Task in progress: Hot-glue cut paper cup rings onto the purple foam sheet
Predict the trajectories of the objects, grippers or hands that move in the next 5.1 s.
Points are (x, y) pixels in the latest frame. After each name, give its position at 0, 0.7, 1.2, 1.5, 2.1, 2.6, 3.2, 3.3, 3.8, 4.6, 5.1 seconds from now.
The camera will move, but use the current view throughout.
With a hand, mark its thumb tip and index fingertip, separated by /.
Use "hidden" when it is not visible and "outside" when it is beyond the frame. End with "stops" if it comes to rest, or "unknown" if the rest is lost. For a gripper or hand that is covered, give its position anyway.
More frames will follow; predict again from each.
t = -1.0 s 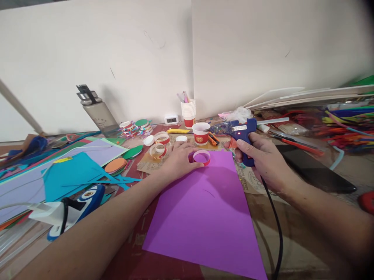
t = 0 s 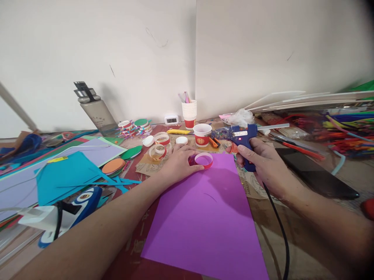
blue hot glue gun: (243, 138) (239, 143) (235, 145) (233, 146) (230, 147) (229, 148) (228, 149) stops
red paper cup ring: (203, 161) (204, 164) (204, 164) (204, 164) (192, 164) stops
left hand: (205, 168)/(201, 155) (199, 166)/(193, 146) (192, 178)/(182, 148) (192, 175)/(182, 149) (199, 170)/(195, 157) (194, 174)/(187, 150) (197, 175)/(191, 151) (194, 176)/(188, 150) (183, 184)/(183, 148) (191, 170)/(190, 157) (194, 171)/(190, 171)
right hand: (237, 145)/(243, 155) (231, 149)/(235, 155) (230, 153)/(233, 159) (227, 155)/(231, 161) (225, 157)/(226, 159) (224, 157)/(221, 156) (224, 158)/(218, 153) (225, 158)/(219, 153) (224, 159)/(224, 162) stops

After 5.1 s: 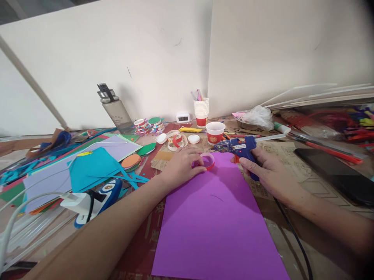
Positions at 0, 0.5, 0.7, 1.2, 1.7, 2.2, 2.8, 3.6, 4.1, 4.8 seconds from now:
blue hot glue gun: (244, 149) (243, 150) (244, 150) (243, 150) (238, 154) (231, 157) (232, 157) (235, 154) (246, 146) (249, 145)
left hand: (206, 168)/(203, 169) (208, 170)/(205, 149) (207, 165)/(205, 151) stops
right hand: (239, 158)/(237, 160) (239, 158)/(235, 158) (239, 158)/(235, 158) (239, 159)/(235, 156) (234, 163)/(231, 158) (229, 166)/(225, 158) (230, 166)/(226, 161) (234, 164)/(228, 157) (242, 156)/(236, 148) (243, 155)/(238, 144)

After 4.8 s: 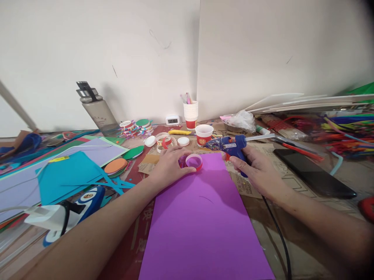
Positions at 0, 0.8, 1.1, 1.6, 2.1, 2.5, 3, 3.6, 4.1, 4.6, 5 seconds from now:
red paper cup ring: (194, 163) (194, 163) (194, 163) (193, 163) (194, 163) (193, 164) (194, 164) (184, 151) (184, 160) (175, 190) (192, 166)
left hand: (197, 169)/(193, 156) (197, 169)/(195, 155) (197, 170)/(194, 155) (197, 170)/(193, 158) (197, 169)/(193, 159) (196, 170)/(193, 159) (197, 171)/(193, 159) (187, 155)/(182, 147) (182, 166)/(182, 155) (170, 194)/(177, 180) (193, 174)/(191, 159)
right hand: (230, 157)/(225, 146) (227, 160)/(222, 151) (228, 160)/(223, 151) (230, 158)/(225, 150) (229, 159)/(223, 149) (227, 161)/(221, 153) (228, 160)/(224, 152) (229, 161)/(225, 153) (230, 159)/(225, 154) (230, 160)/(227, 158) (232, 158)/(230, 156)

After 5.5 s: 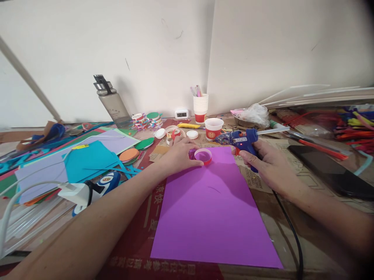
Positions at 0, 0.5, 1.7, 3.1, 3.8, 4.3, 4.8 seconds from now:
blue hot glue gun: (245, 142) (246, 142) (251, 137) (266, 126) stops
red paper cup ring: hidden hidden (182, 130) (227, 156) (223, 154) stops
left hand: (204, 164)/(201, 153) (203, 161)/(199, 148) (181, 127)/(177, 124) (222, 147)/(216, 143) (232, 159)/(218, 141) (225, 157)/(219, 141) (229, 160)/(219, 141)
right hand: (240, 151)/(237, 148) (241, 150)/(237, 146) (245, 144)/(245, 148) (258, 133)/(258, 135) stops

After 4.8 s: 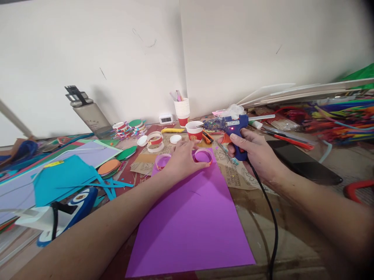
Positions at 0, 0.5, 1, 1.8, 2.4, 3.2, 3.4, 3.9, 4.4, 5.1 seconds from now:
blue hot glue gun: (236, 128) (237, 128) (235, 130) (234, 130) (234, 129) (233, 128) (234, 127) (224, 141) (221, 146) (221, 146)
left hand: (210, 163)/(200, 144) (197, 162)/(195, 142) (186, 167)/(187, 155) (209, 165)/(204, 153) (210, 164)/(204, 152) (210, 162)/(205, 152) (210, 163)/(205, 153) (210, 164)/(205, 154) (212, 164)/(206, 158) (211, 162)/(207, 157)
right hand: (229, 135)/(229, 138) (229, 134)/(231, 138) (228, 136)/(229, 141) (227, 137)/(228, 143) (228, 136)/(231, 142) (226, 137)/(233, 144) (229, 137)/(231, 140) (225, 152)/(227, 152) stops

